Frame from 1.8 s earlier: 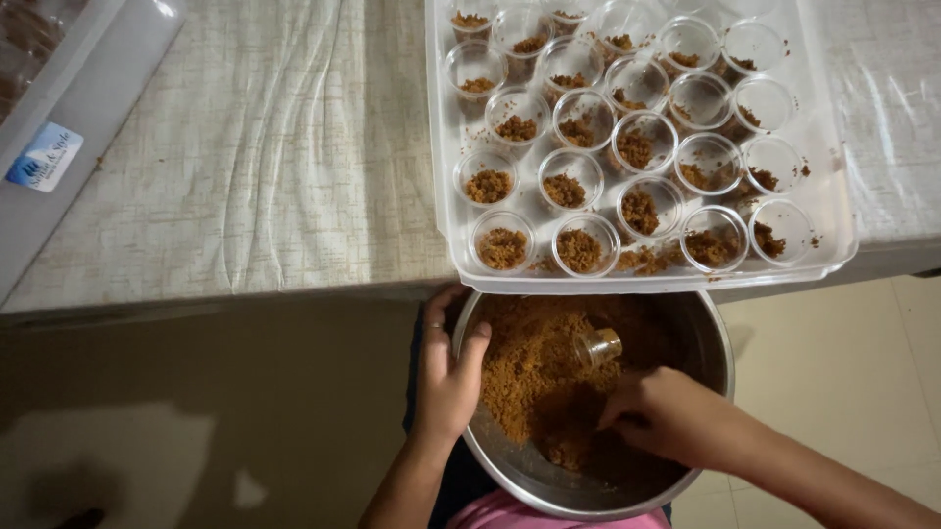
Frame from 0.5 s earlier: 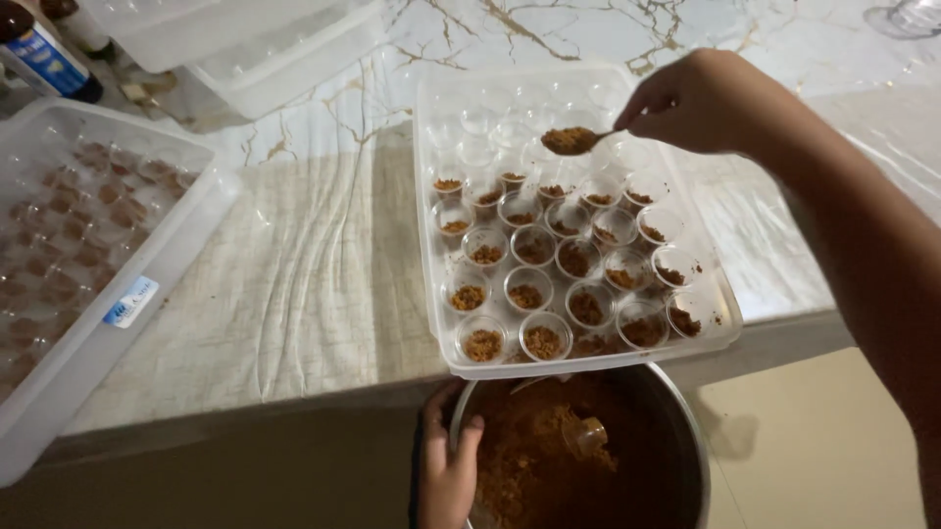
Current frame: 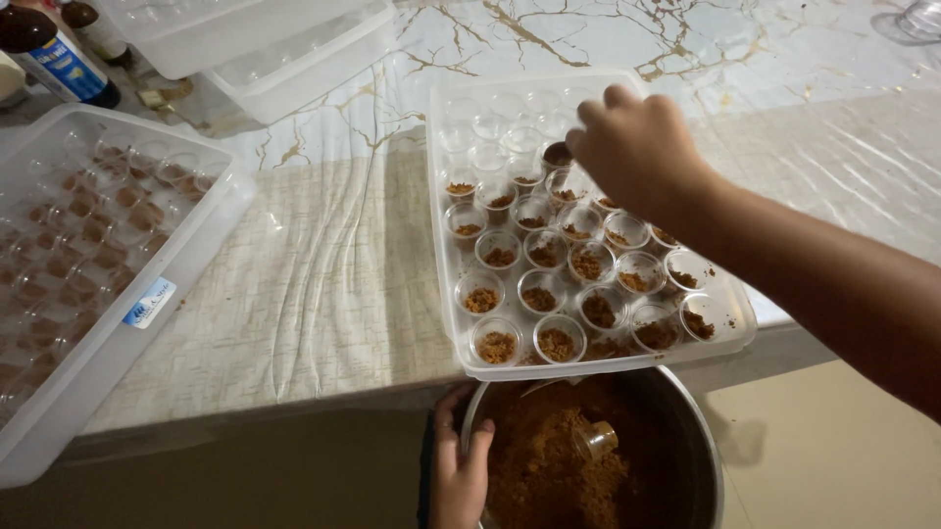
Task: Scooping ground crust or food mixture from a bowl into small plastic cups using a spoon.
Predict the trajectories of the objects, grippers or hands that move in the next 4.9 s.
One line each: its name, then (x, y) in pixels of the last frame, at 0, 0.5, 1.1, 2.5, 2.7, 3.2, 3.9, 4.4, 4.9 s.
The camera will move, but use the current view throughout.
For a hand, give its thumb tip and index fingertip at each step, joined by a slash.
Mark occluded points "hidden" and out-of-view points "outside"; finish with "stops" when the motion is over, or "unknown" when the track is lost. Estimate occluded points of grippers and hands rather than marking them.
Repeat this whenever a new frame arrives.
metal spoon: (560, 153) (613, 210) (696, 298) (743, 447) (616, 483) (604, 482) (606, 528) (725, 464) (625, 514)
steel mixing bowl: (591, 467) (591, 470) (596, 479) (595, 479) (598, 488) (594, 485) (594, 484) (587, 462) (597, 491)
right hand: (586, 135)/(602, 138) (776, 289)/(758, 257) (769, 371)/(745, 322) (828, 520)/(791, 469) (669, 525)/(636, 480) (657, 520)/(625, 489) outside/(635, 519) (809, 448)/(772, 438) (689, 516)/(662, 507)

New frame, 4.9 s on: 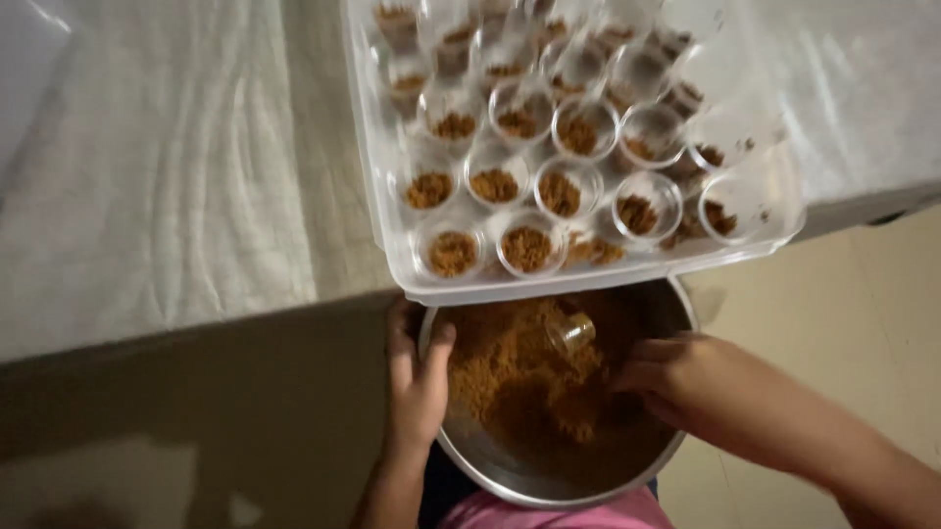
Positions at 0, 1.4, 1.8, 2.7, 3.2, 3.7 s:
metal spoon: (588, 404) (585, 445) (591, 449) (606, 462) (704, 220) outside
steel mixing bowl: (560, 382) (554, 377) (555, 377) (553, 381) (549, 358) (549, 351)
left hand: (443, 328)/(414, 294) (438, 326)/(419, 293) (439, 325)/(414, 287) (439, 325)/(415, 290) (434, 309)/(415, 280) (436, 311)/(414, 278)
right hand: (653, 406)/(626, 398) (640, 437)/(610, 427) (629, 411)/(611, 410) (666, 444)/(638, 440) (821, 205)/(783, 192) outside

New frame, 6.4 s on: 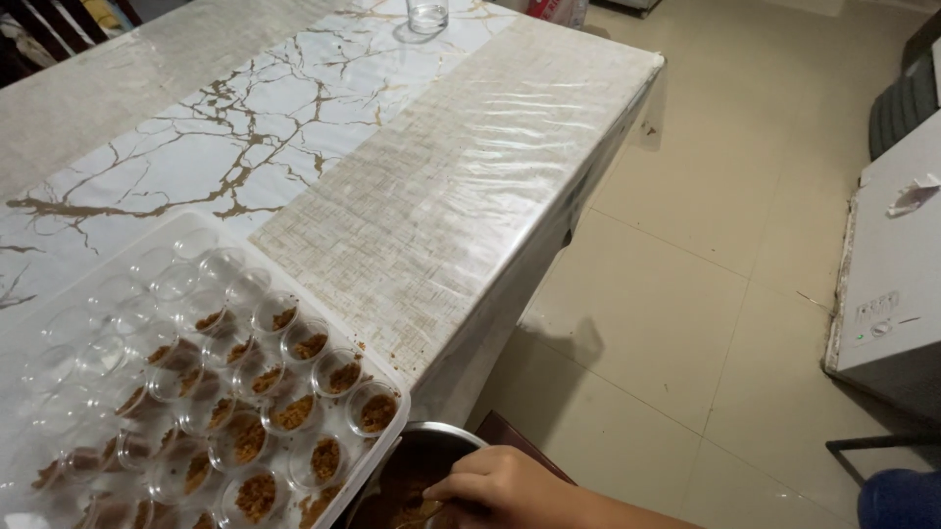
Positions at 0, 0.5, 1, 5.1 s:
metal spoon: (418, 508) (416, 520) outside hidden

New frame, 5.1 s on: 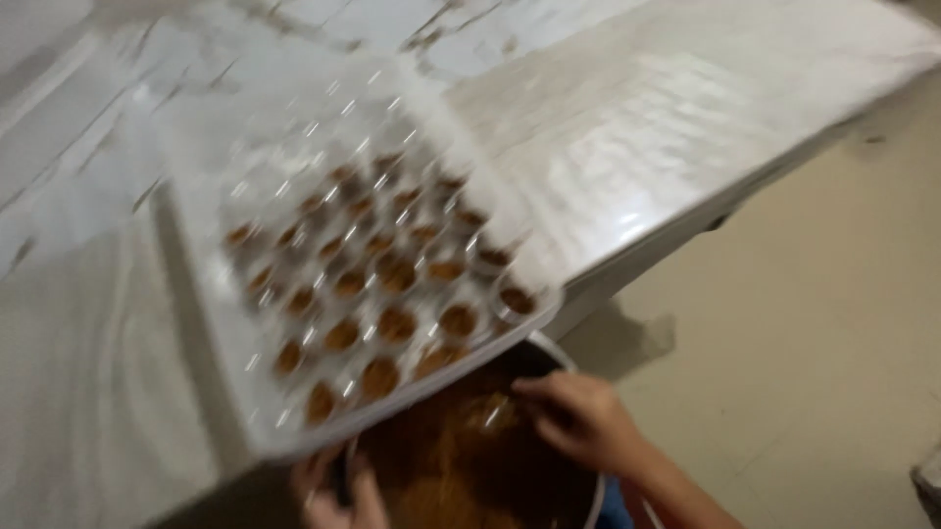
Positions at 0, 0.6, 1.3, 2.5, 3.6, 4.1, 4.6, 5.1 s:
metal spoon: hidden (485, 405) (487, 406) hidden (540, 496) (527, 481) (565, 452) (515, 192)
right hand: (540, 415)/(522, 385) (522, 407)/(512, 382) (525, 411)/(514, 384) (581, 440)/(561, 429) (576, 475)/(566, 466) (571, 463)/(556, 455) (617, 424)/(593, 421) (573, 191)/(559, 180)

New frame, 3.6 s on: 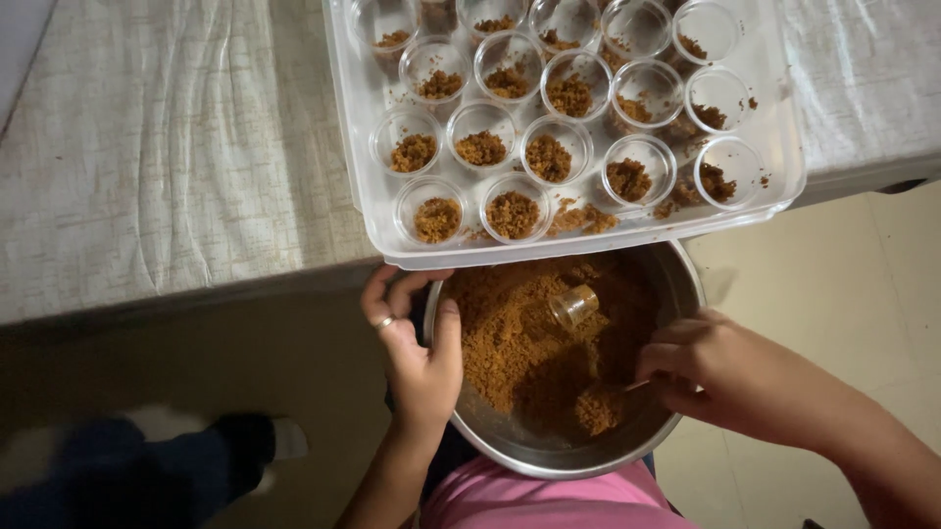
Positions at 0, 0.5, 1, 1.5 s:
metal spoon: (609, 403) (603, 385) (671, 376) (783, 31)
right hand: (660, 397)/(649, 385) (663, 386)/(645, 372) (752, 370)/(724, 357) (887, 53)/(873, 29)

